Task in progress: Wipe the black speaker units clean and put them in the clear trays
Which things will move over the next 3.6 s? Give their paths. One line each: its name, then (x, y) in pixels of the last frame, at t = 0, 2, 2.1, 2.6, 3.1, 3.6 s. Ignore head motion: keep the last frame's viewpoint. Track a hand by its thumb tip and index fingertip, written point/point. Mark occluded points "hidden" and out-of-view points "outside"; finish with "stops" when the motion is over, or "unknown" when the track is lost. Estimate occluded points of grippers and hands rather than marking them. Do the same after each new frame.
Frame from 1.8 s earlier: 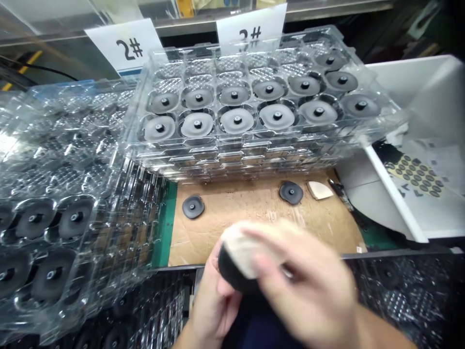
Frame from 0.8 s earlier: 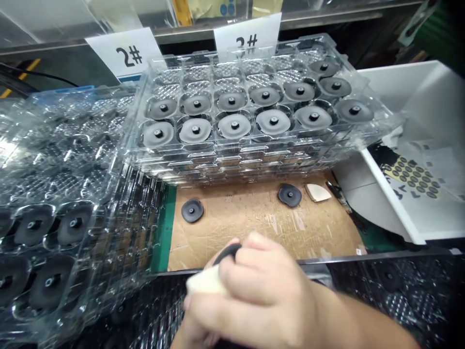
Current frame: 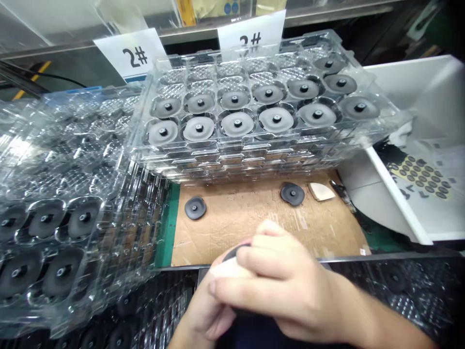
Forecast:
black speaker unit: (235, 255) (235, 276) (233, 270) (219, 269) (228, 271) (237, 273)
white wedge sponge: (227, 270) hidden (243, 205) (249, 220) stops
left hand: (240, 270)/(251, 245) (225, 278)/(236, 242) (217, 280)/(236, 238) (191, 263)/(225, 242) unknown
right hand: (266, 272)/(235, 276) (221, 255)/(200, 264) (248, 205)/(235, 202) (264, 211)/(254, 205) (267, 231)/(261, 226) (253, 283)/(244, 269)

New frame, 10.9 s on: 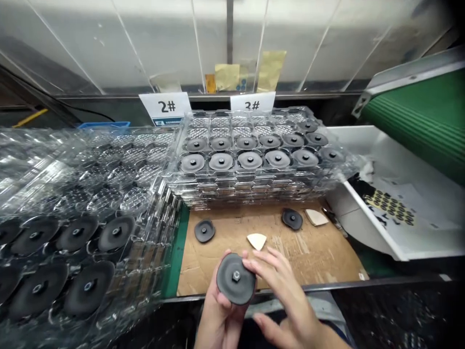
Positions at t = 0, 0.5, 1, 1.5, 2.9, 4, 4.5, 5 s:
black speaker unit: (236, 278) (235, 232) (247, 225) (264, 246) hidden (228, 265) (216, 279) (237, 276)
white wedge sponge: (256, 241) (255, 236) (249, 219) (260, 221) (316, 226) (229, 279) (226, 253) (215, 302)
left hand: (223, 295)/(230, 257) (228, 234)/(228, 224) (244, 228)/(242, 220) (264, 240)/(254, 225) unknown
right hand: (256, 324)/(252, 268) (259, 242)/(254, 231) (256, 222)/(245, 210) (270, 238)/(257, 227) (336, 236)/(318, 234) (240, 279)/(223, 273) (240, 279)/(221, 267) (242, 292)/(223, 295)

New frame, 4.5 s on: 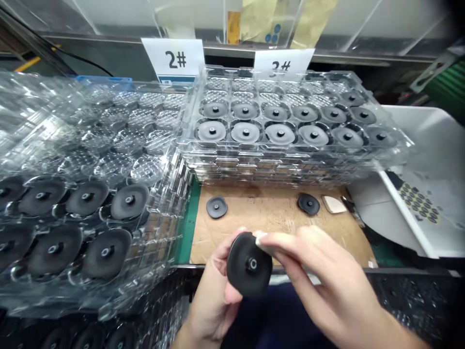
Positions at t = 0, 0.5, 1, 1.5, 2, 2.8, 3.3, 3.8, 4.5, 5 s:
black speaker unit: (250, 265) (269, 262) (285, 260) (286, 246) (273, 237) (265, 242) (268, 240) (271, 237) (269, 221) (273, 213)
white wedge sponge: (260, 238) (253, 291) (299, 239) (297, 237) (309, 229) (262, 255) (280, 263) (291, 224) (284, 209) (263, 189)
right hand: (277, 268)/(255, 253) (284, 284)/(260, 283) (302, 246)/(290, 236) (322, 240)/(307, 228) (312, 236)/(299, 223) (293, 277)/(268, 258) (280, 255)/(269, 252) (307, 239)/(295, 217) (297, 216)/(281, 207) (282, 193)/(265, 191)

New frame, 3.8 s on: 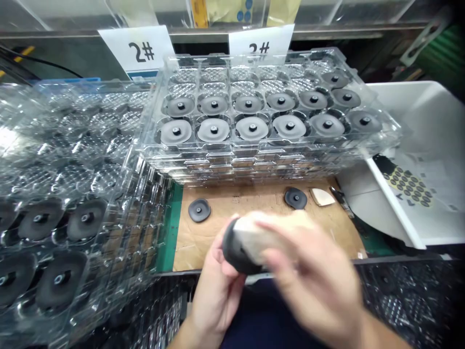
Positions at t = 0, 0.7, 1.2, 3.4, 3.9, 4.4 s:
black speaker unit: (241, 247) (241, 229) (247, 219) outside (241, 302) (209, 266)
white wedge sponge: (253, 238) (257, 222) (230, 205) (241, 348) (256, 220) (250, 224)
left hand: (233, 251)/(230, 217) (236, 226)/(234, 205) (242, 207)/(251, 199) outside/(266, 298) (216, 313)/(242, 261) (193, 267)/(206, 233)
right hand: (272, 253)/(256, 230) (269, 222)/(253, 213) (252, 198)/(234, 197) outside (261, 221)/(252, 212) (259, 238)/(247, 235)

